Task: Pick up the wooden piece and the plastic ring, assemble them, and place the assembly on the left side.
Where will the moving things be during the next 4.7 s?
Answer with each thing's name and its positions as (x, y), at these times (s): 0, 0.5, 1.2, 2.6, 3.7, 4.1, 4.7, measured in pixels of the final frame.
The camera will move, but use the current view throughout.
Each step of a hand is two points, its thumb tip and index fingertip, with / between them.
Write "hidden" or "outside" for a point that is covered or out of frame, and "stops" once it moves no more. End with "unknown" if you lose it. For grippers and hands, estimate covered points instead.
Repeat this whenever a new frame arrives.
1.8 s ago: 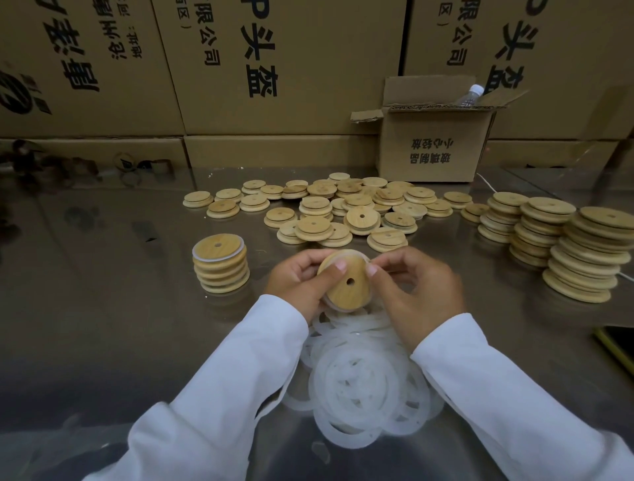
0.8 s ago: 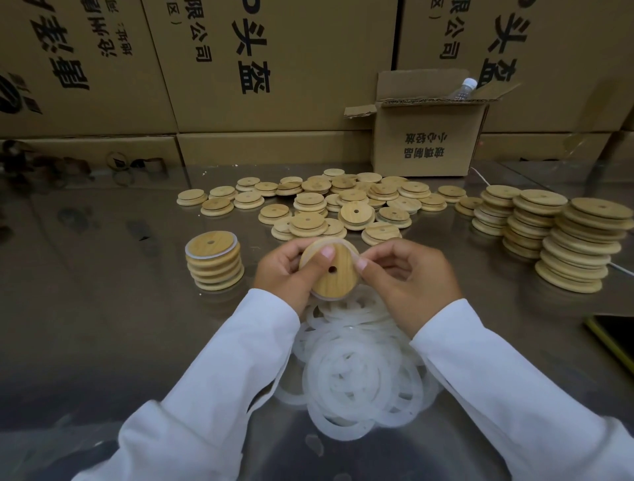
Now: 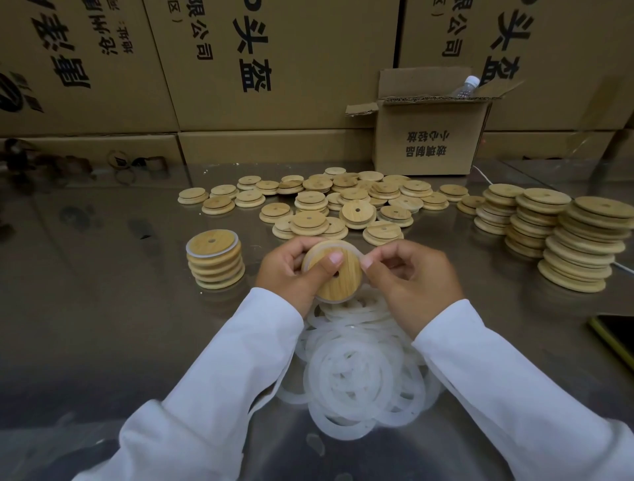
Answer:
round wooden lid: (334, 273) (331, 269) (201, 217) (206, 237) stops
translucent plastic ring: (334, 273) (332, 270) (201, 217) (205, 234) stops
round wooden lid: (383, 232) (383, 232) (383, 232) (381, 233) (318, 253) (318, 253) (360, 273)
left hand: (339, 255)/(337, 243) (336, 252)/(334, 244) (193, 197)/(183, 194) (321, 253)/(328, 250) (323, 248)/(323, 240) (319, 246)/(318, 230) (355, 256)/(366, 242)
right hand: (358, 256)/(359, 261) (360, 263)/(357, 259) (367, 260)/(367, 247) (363, 233)/(399, 232) (365, 288)/(377, 296) (374, 286)/(375, 291) (378, 250)/(379, 247)

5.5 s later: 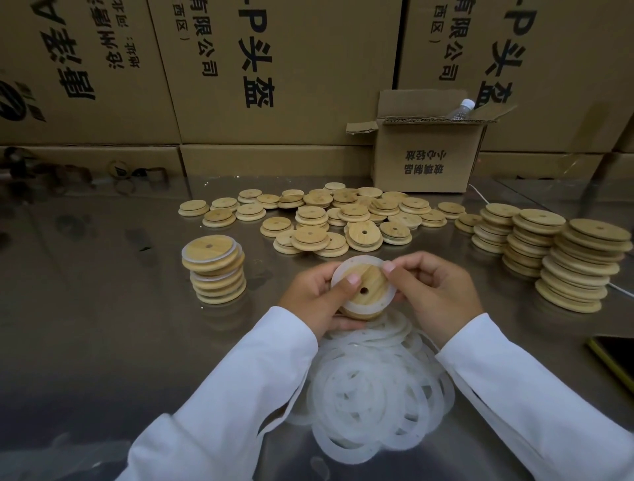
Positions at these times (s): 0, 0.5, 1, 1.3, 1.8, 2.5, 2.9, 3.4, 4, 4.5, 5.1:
round wooden lid: (363, 290) (360, 281) (357, 278) (358, 275) (361, 284) (355, 294) (352, 281) (347, 269) (354, 268) (369, 298) (367, 289)
translucent plastic ring: (364, 286) (361, 276) (359, 272) (359, 271) (360, 280) (352, 288) (353, 277) (349, 267) (354, 267) (370, 298) (370, 289)
left hand: (360, 275)/(371, 266) (351, 265)/(366, 258) (348, 262)/(362, 256) (349, 258)/(362, 253) (358, 280)/(362, 265) (360, 276)/(364, 272) (353, 269)/(358, 258) (341, 253)/(348, 244) (355, 258)/(350, 247) (369, 280)/(368, 269) (358, 270)/(367, 263)
right hand: (380, 264)/(380, 269) (385, 262)/(382, 266) (386, 261)/(383, 267) (384, 260)/(381, 264) (384, 268)/(384, 271) (371, 273)/(374, 277) (375, 264)/(380, 273) (375, 262)/(377, 269) (375, 267)/(391, 258) (383, 272)/(384, 279) (389, 263)/(390, 274)

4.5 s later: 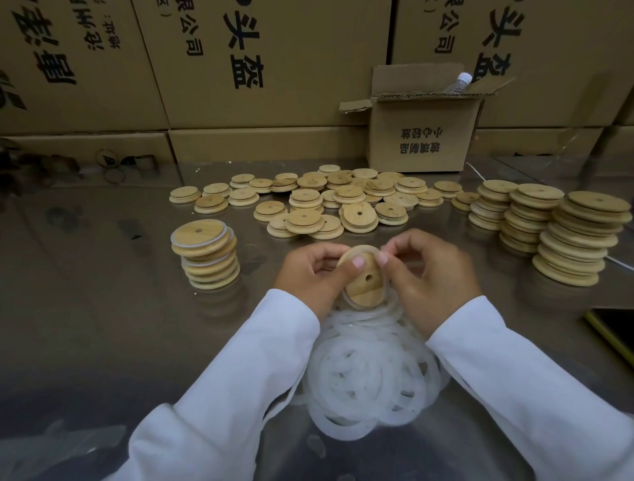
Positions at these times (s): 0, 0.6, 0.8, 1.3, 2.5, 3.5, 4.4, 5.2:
round wooden lid: (364, 278) (361, 269) (363, 270) (359, 270) (353, 254) (340, 243) (195, 223) (195, 223)
translucent plastic ring: (365, 278) (364, 269) (365, 270) (360, 271) (354, 255) (341, 244) (194, 220) (194, 220)
left hand: (363, 259)/(362, 248) (351, 250)/(360, 241) (352, 252)/(357, 246) (345, 255)/(353, 250) (335, 241)/(341, 232) (320, 231)/(328, 221) (163, 208)/(144, 225) (312, 241)/(308, 271)
right hand: (377, 251)/(378, 257) (383, 241)/(384, 252) (381, 241)/(383, 249) (379, 246)/(384, 255) (375, 248)/(376, 250) (378, 244)/(373, 239) (395, 245)/(391, 236) (348, 228)/(362, 199)

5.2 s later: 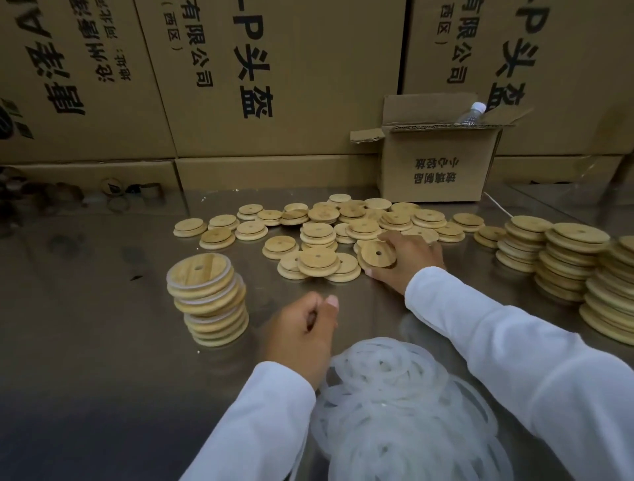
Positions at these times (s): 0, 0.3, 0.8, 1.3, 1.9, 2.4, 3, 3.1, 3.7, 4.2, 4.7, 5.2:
round wooden lid: (376, 255) (383, 255) (356, 323) (335, 307) (369, 317) (381, 330) (387, 331) (388, 329) (375, 315) (378, 308) (388, 321) (383, 315)
translucent plastic ring: hidden hidden hidden hidden (391, 322) (379, 327) (385, 324) (388, 324) (378, 309) (381, 305) (393, 311) (384, 309)
left hand: (333, 295)/(327, 329) (328, 289)/(336, 314) (340, 298)/(348, 308) (320, 285)/(330, 293) (345, 273)/(367, 288) (369, 307)/(379, 295) (383, 315)/(389, 294) (383, 316)/(388, 292) (366, 297)/(374, 280) (362, 295)/(374, 273) (378, 304)/(386, 281) (369, 297)/(379, 278)
right hand: (365, 268)/(379, 236) (365, 268)/(382, 222) (369, 347)/(380, 280) (388, 348)/(398, 355) (410, 303)/(412, 303) (401, 307)/(405, 311) (407, 296)/(409, 302) (410, 294)/(411, 299) (407, 292)/(408, 304) (408, 289)/(406, 296) (424, 292)/(426, 300) (414, 297)/(414, 299)

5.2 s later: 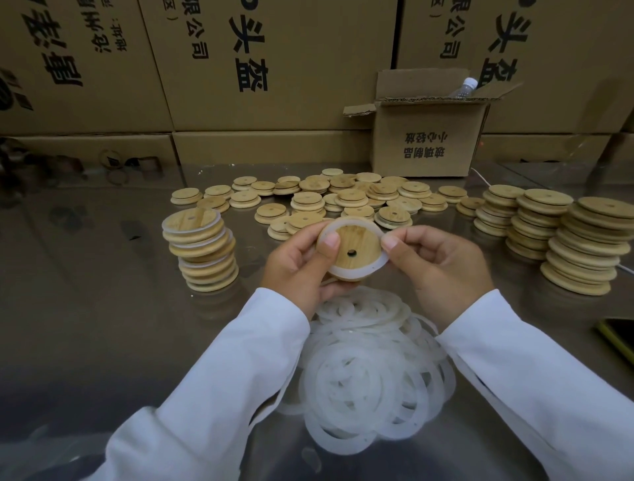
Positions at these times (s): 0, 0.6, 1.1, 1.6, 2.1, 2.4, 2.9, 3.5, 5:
round wooden lid: (352, 252) (358, 266) (351, 265) (349, 264) (343, 270) (340, 263) (350, 275) (345, 268) (334, 258)
translucent plastic ring: (353, 248) (357, 264) (353, 265) (349, 264) (346, 270) (342, 263) (353, 275) (348, 268) (335, 260)
left hand: (339, 235)/(351, 222) (367, 278)/(360, 246) (354, 249)/(358, 241) (346, 248)/(350, 241) (353, 254)/(351, 249) (348, 247)/(345, 241) (358, 264)/(348, 252) (354, 256)/(354, 249) (332, 242)/(337, 239)
right hand: (380, 237)/(379, 237) (382, 247)/(384, 254) (379, 247)/(377, 256) (373, 249)/(376, 256) (371, 255)/(376, 266) (368, 255)/(372, 262) (375, 260)/(379, 273) (373, 256)/(376, 267) (361, 257)/(363, 267)

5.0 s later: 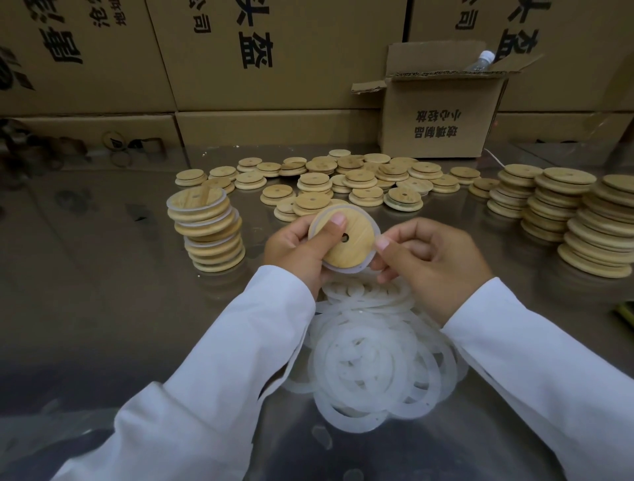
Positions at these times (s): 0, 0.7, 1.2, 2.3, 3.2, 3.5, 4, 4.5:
round wooden lid: (344, 237) (360, 252) (352, 235) (190, 189) stops
translucent plastic ring: (345, 239) (362, 252) (352, 236) (189, 186) stops
round wooden lid: (312, 203) (312, 203) (312, 203) (312, 203) (308, 202) (325, 213) (321, 240) (303, 226)
left hand: (342, 220)/(347, 218) (355, 238)/(357, 222) (341, 222)/(342, 210) (148, 163)/(140, 187) (289, 219)/(303, 219) (286, 222)/(297, 222) (330, 230)/(331, 229) (303, 214)/(307, 211)
right hand: (372, 236)/(375, 246) (386, 233)/(388, 241) (380, 238)/(382, 237) (383, 244)/(381, 238) (298, 208)/(312, 182) (313, 221)/(334, 200) (311, 276)/(316, 201) (366, 263)/(373, 270)

